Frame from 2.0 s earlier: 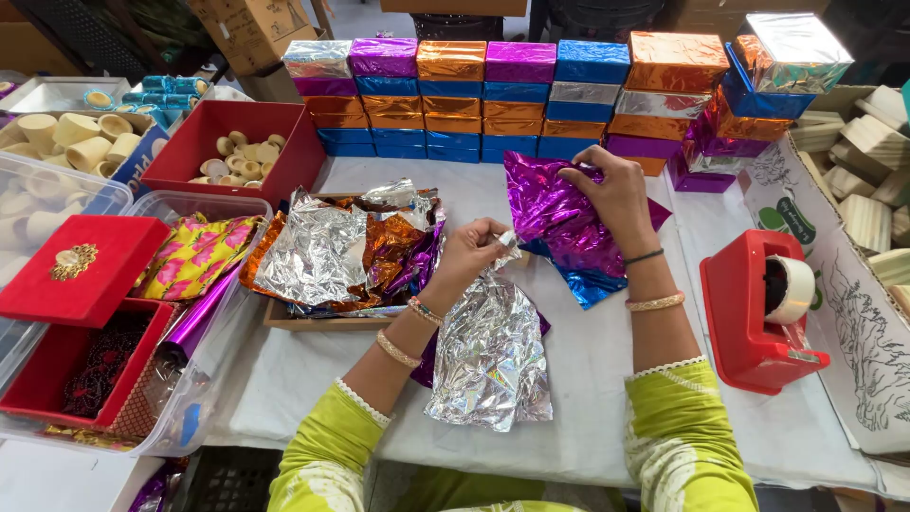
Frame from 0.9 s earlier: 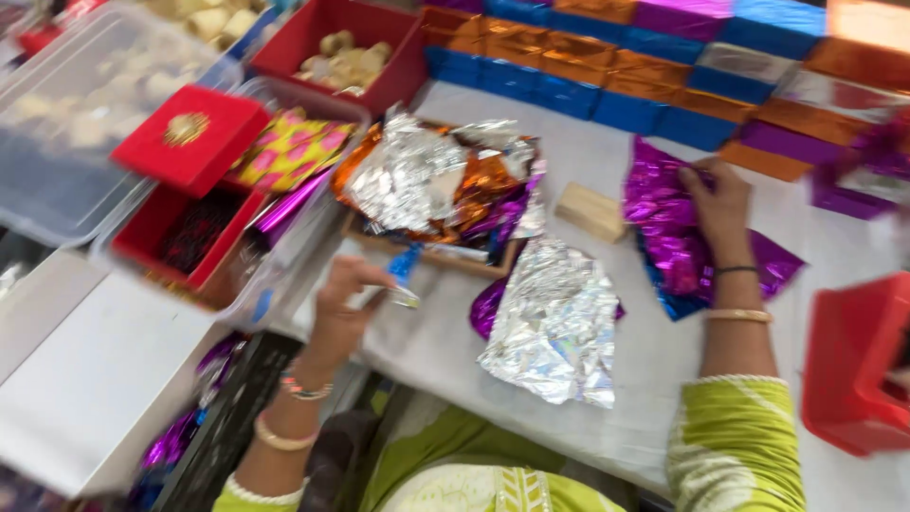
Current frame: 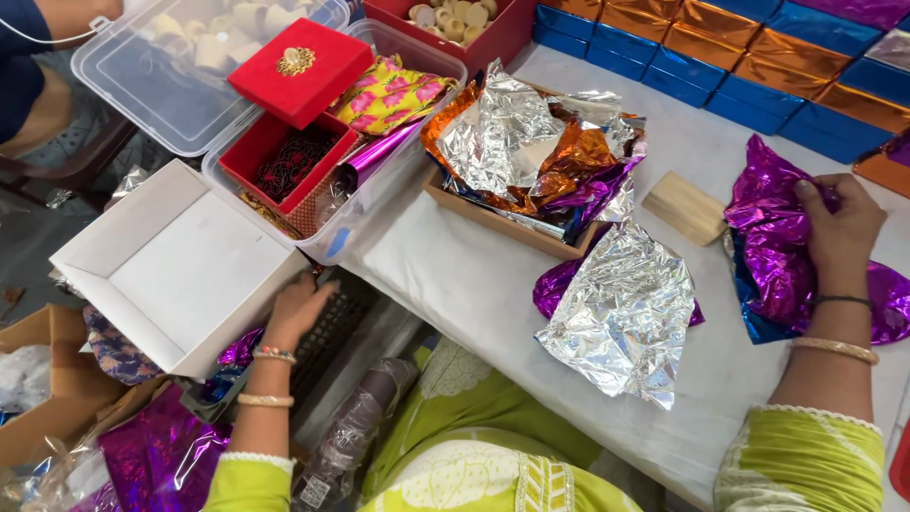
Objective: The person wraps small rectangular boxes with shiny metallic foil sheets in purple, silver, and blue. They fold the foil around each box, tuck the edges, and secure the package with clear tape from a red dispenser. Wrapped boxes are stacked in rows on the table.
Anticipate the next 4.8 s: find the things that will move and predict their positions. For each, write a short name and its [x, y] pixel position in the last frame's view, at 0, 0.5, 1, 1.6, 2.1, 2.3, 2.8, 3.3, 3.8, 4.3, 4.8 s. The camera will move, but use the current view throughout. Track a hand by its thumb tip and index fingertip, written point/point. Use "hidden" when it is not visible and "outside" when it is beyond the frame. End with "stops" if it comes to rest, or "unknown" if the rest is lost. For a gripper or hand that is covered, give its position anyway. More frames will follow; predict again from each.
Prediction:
large purple foil sheet: [785, 239] [783, 230] [802, 203] [781, 195] [774, 203] [771, 217] [770, 237] [748, 268] [726, 280] [728, 277] [753, 251]
left hand: [332, 281]/[310, 281] [322, 276]/[298, 262] [565, 230]/[558, 191] [731, 167]/[728, 161] [716, 151]/[711, 150] [725, 167]/[725, 156] [724, 189]/[728, 161] [728, 196]/[726, 153] [714, 187]/[713, 162] [721, 205]/[722, 163] [702, 205]/[719, 164]
right hand: [803, 190]/[813, 194] [818, 175]/[837, 168] [851, 144]/[874, 131] [857, 129]/[849, 139] [894, 134]/[880, 128] [857, 120]/[890, 92] [785, 143]/[798, 145] [756, 160]/[774, 156] [757, 171]/[763, 164] [760, 174]/[767, 161] [871, 140]/[874, 131]

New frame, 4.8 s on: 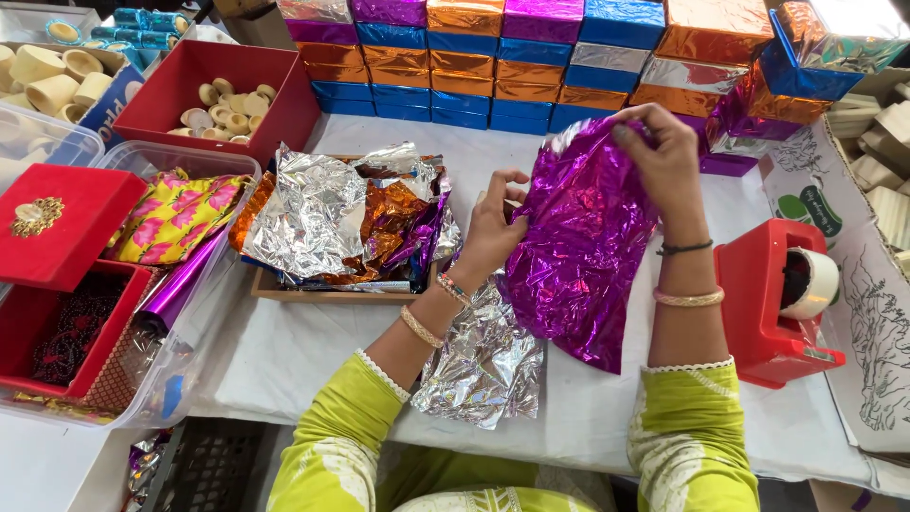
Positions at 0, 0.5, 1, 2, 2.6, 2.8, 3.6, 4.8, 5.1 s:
large purple foil sheet: [580, 242] [588, 223] [574, 252] [545, 225] [547, 184] [524, 205] [472, 132] [358, 184] [348, 172]
left hand: [528, 217]/[523, 179] [522, 190]/[514, 178] [554, 182]/[518, 114] [484, 114]/[481, 127] [462, 164]/[442, 153] [437, 164]/[431, 155] [459, 242]/[437, 179] [367, 220]/[364, 194] [342, 205]/[343, 185]
right hand: [615, 129]/[613, 122] [664, 108]/[667, 92] [596, 136]/[601, 115] [645, 111]/[615, 111] [617, 122]/[645, 105] [606, 131]/[615, 114] [558, 155]/[570, 133] [422, 166]/[420, 160] [400, 151]/[382, 127]

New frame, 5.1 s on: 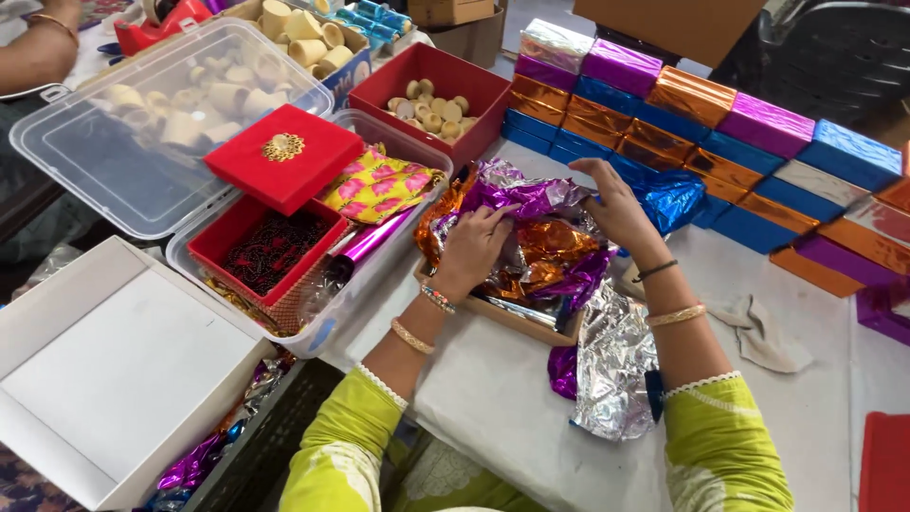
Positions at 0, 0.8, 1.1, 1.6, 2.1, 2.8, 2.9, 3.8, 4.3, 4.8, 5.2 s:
large purple foil sheet: [523, 196] [514, 205] [509, 205] [509, 214] [516, 216] [506, 239] [501, 230] [514, 239] [513, 252] [526, 246] [545, 236]
cardboard tray of foil sheets: [512, 259] [512, 259] [512, 259] [512, 259] [512, 259] [512, 259] [512, 259] [512, 259] [512, 259] [512, 259] [543, 262]
whitish rectangular block: hidden hidden hidden hidden hidden [525, 207] [529, 241] [542, 194] [531, 231] [535, 249] [535, 249]
left hand: [509, 222]/[511, 205] [492, 209]/[499, 210] [490, 207]/[499, 204] [490, 208]/[501, 201] [498, 218]/[512, 194] [530, 280]/[530, 255] [531, 282]/[524, 260] [517, 282]/[529, 254] [500, 236]/[488, 208] [505, 233]/[503, 210] [496, 318]/[501, 287]
right hand: [577, 195]/[571, 170] [551, 199]/[561, 185] [582, 195]/[563, 197] [553, 255]/[536, 218] [574, 228]/[577, 228] [544, 228]/[537, 196] [542, 259]/[531, 227] [548, 189]/[545, 164] [524, 250]/[533, 215] [553, 220]/[552, 198] [650, 230]/[655, 215]

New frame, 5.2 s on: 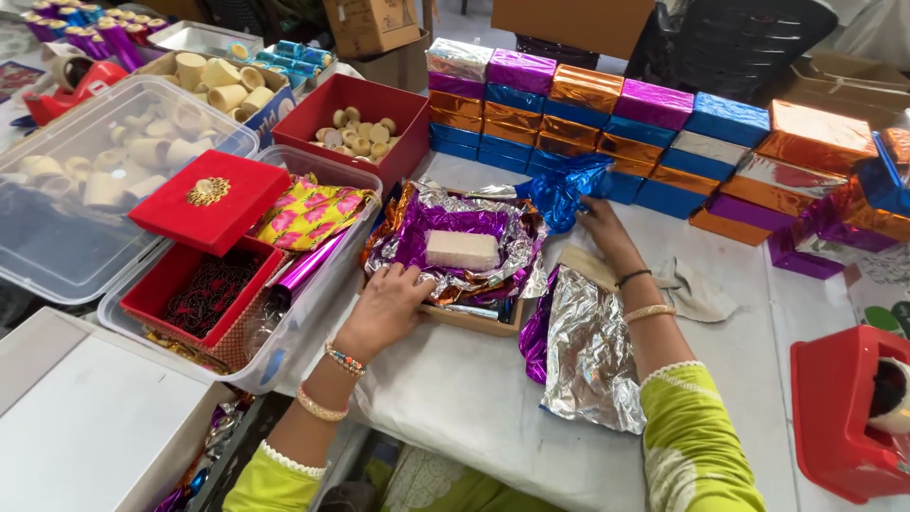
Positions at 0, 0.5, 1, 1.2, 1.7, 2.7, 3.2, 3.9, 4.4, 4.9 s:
large purple foil sheet: [461, 235] [461, 227] [472, 195] [457, 167] [329, 72] [304, 77] [301, 87] stops
blue foil sheet: [566, 191] [608, 225] [602, 223] [594, 218] [598, 217] [605, 213] [603, 212] [604, 212] [590, 190] [513, 206]
cardboard tray of foil sheets: [455, 259] [462, 248] [485, 215] [473, 190] [348, 104] [318, 104] [314, 112] stops
whitish rectangular block: [461, 250] [466, 240] [478, 204] [461, 183] [336, 91] [310, 94] stops
left hand: [428, 320]/[428, 290] [463, 309]/[457, 301] [503, 271]/[499, 265] [488, 251]/[482, 243] [373, 148]/[363, 141] [318, 147]/[301, 121] [538, 183]/[527, 175] [571, 220]/[578, 193] [545, 218]/[560, 177] [470, 217]/[493, 187]
right hand: [576, 214]/[579, 199] [623, 228]/[639, 217] [603, 226]/[617, 218] [600, 223]/[610, 214] [602, 225]/[609, 214] [613, 221]/[618, 211] [612, 220]/[622, 206] [614, 215]/[617, 198] [632, 209]/[633, 191] [551, 310]/[544, 279]

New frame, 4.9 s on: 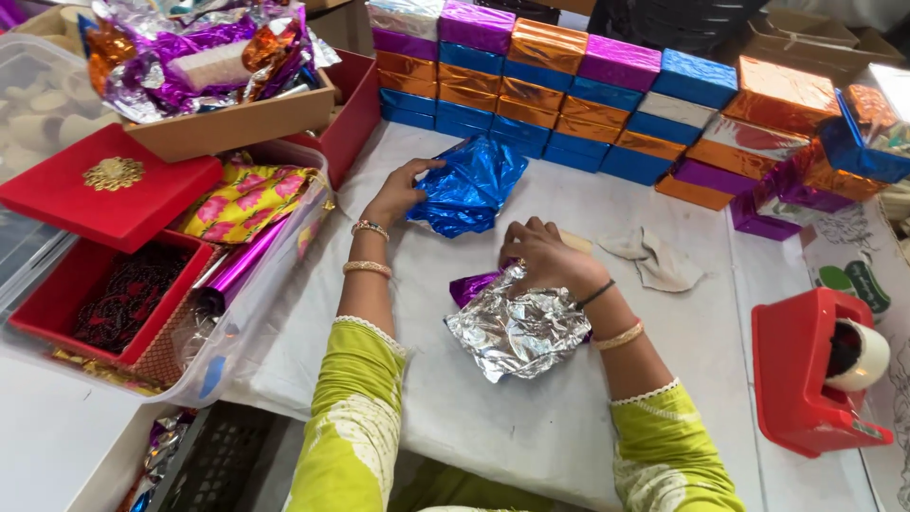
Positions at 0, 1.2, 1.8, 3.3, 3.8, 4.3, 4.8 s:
blue foil sheet: [466, 186] [374, 169] [343, 171] [400, 191] stops
silver foil sheet with blue underside: [518, 329] [518, 329] [518, 329] [502, 245] [509, 233] [443, 166] [412, 162]
small purple foil sheet: [476, 287] [476, 287] [476, 287] [543, 203] [555, 187] [565, 198] [552, 219]
tan wooden block: [573, 245] [534, 213] [471, 196] hidden hidden hidden [483, 203]
left hand: [422, 200]/[445, 165] [423, 208]/[413, 173] [429, 192]/[418, 168] [483, 207]/[488, 186] [464, 184]/[463, 178] [380, 137]/[371, 120] [355, 160]/[352, 131]
right hand: [512, 300]/[503, 266] [533, 236]/[542, 195] [480, 216]/[477, 177] [547, 208]/[547, 206] [586, 194]/[586, 190] [606, 187]/[606, 189] [581, 206]/[583, 202]

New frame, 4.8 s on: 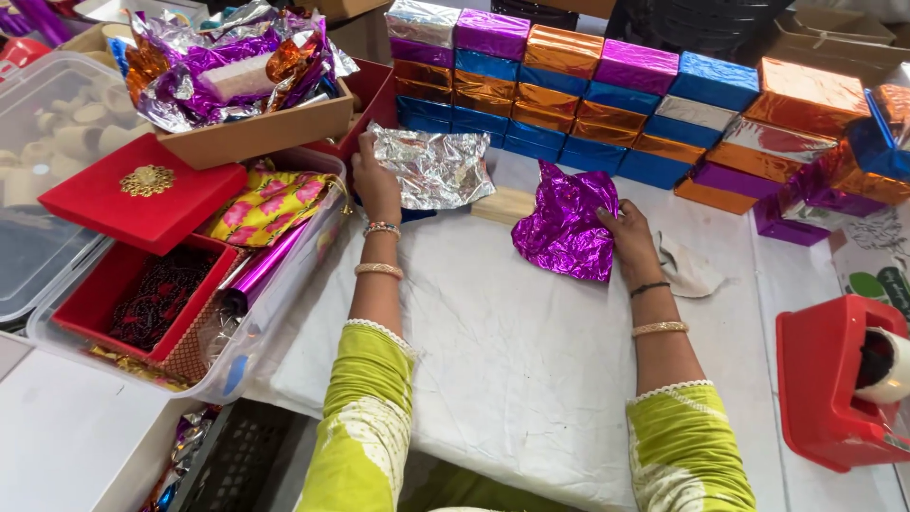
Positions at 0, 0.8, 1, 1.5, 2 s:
left hand: [376, 164]/[373, 136] [436, 191]/[403, 168] [438, 176]/[414, 169] [439, 169]/[423, 154] [446, 165]/[439, 149]
right hand: [598, 209]/[600, 206] [593, 213]/[593, 208] [585, 219]/[585, 217] [585, 223]/[583, 217] [576, 222]/[574, 216]

